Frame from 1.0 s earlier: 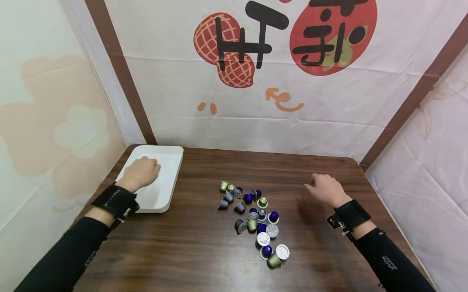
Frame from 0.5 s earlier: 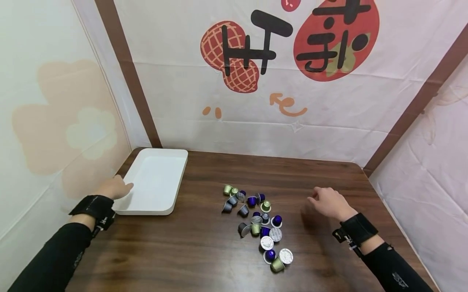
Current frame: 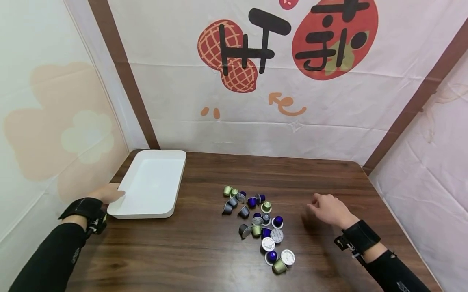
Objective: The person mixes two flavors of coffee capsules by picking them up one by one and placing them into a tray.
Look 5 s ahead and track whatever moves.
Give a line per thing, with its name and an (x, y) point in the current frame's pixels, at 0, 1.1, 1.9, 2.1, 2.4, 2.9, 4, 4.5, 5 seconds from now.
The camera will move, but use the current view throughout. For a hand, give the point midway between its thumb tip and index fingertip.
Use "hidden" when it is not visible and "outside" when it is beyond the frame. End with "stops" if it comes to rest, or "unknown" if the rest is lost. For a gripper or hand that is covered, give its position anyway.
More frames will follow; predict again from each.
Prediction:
white plastic tray: (150, 183) (174, 197) (181, 213) (179, 219) (179, 222) stops
blue coffee capsule: (287, 258) (287, 258) (287, 258) (287, 257) (286, 258) (288, 256) (285, 237) (257, 216) (229, 201)
left hand: (115, 189) (138, 205) (146, 217) (145, 222) (145, 224) (146, 226) (150, 224) stops
right hand: (300, 205) (298, 215) (277, 245) (274, 248) (272, 249) (271, 255) (270, 236) (243, 218) (216, 201)

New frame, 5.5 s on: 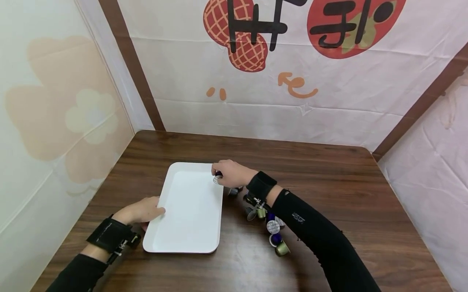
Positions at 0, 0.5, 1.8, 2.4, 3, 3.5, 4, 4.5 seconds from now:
blue coffee capsule: (218, 178) (212, 179) (206, 172) stops
blue coffee capsule: hidden hidden hidden (268, 180) (271, 176) (262, 172) (236, 178) (217, 185)
right hand: (206, 178) (201, 178) (253, 181) (254, 181) (258, 178) (248, 175) (224, 181) (204, 186)

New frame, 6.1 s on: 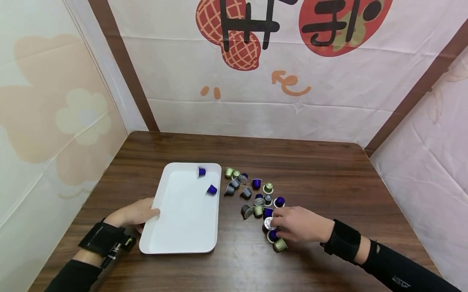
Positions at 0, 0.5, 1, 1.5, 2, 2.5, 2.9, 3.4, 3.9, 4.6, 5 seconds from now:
green coffee capsule: (280, 245) (279, 245) (285, 242) (287, 232) (269, 213) (248, 198) (230, 197) (210, 203) (203, 213) stops
right hand: (265, 232) (268, 245) (273, 246) (273, 235) (256, 217) (235, 203) (219, 202) (198, 209) (193, 209) (242, 206) (257, 223)

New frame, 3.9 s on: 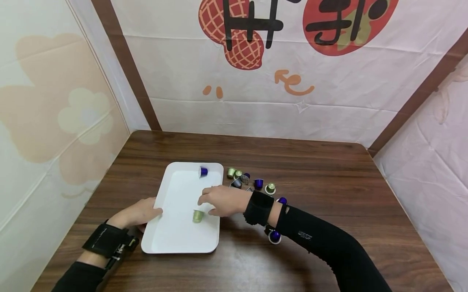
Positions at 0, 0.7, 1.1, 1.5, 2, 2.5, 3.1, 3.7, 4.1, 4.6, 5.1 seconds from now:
blue coffee capsule: (272, 225) (272, 225) (272, 225) (271, 226) (270, 227) (269, 228) (263, 222) (229, 214) (210, 223) (203, 233) (202, 233)
right hand: (195, 209) (244, 206) (259, 224) (262, 230) (259, 227) (258, 228) (252, 223) (219, 215) (197, 225) (193, 229) (225, 210)

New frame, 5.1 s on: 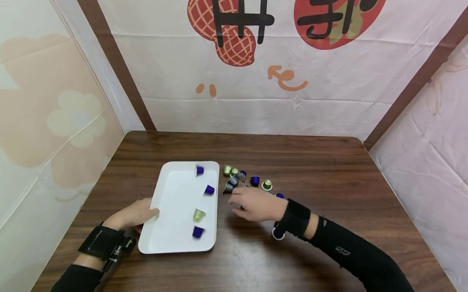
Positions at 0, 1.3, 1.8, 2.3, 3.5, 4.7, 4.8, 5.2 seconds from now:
blue coffee capsule: (278, 234) (276, 233) (263, 228) (242, 215) (203, 208) (210, 210) stops
right hand: (221, 209) (264, 236) (254, 231) (232, 218) (193, 209) (259, 203) (262, 206) (266, 216)

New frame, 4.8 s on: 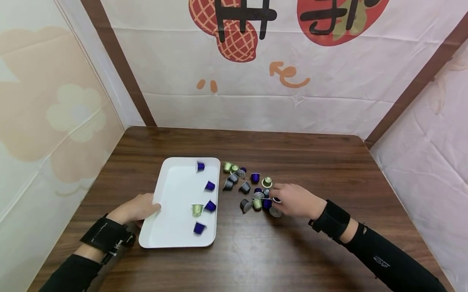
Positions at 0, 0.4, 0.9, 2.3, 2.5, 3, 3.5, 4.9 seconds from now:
blue coffee capsule: (276, 211) (276, 213) (278, 217) (226, 175) (219, 173) (212, 172) stops
right hand: (262, 204) (266, 213) (265, 217) (213, 177) (206, 175) (199, 172) (221, 163) (257, 184)

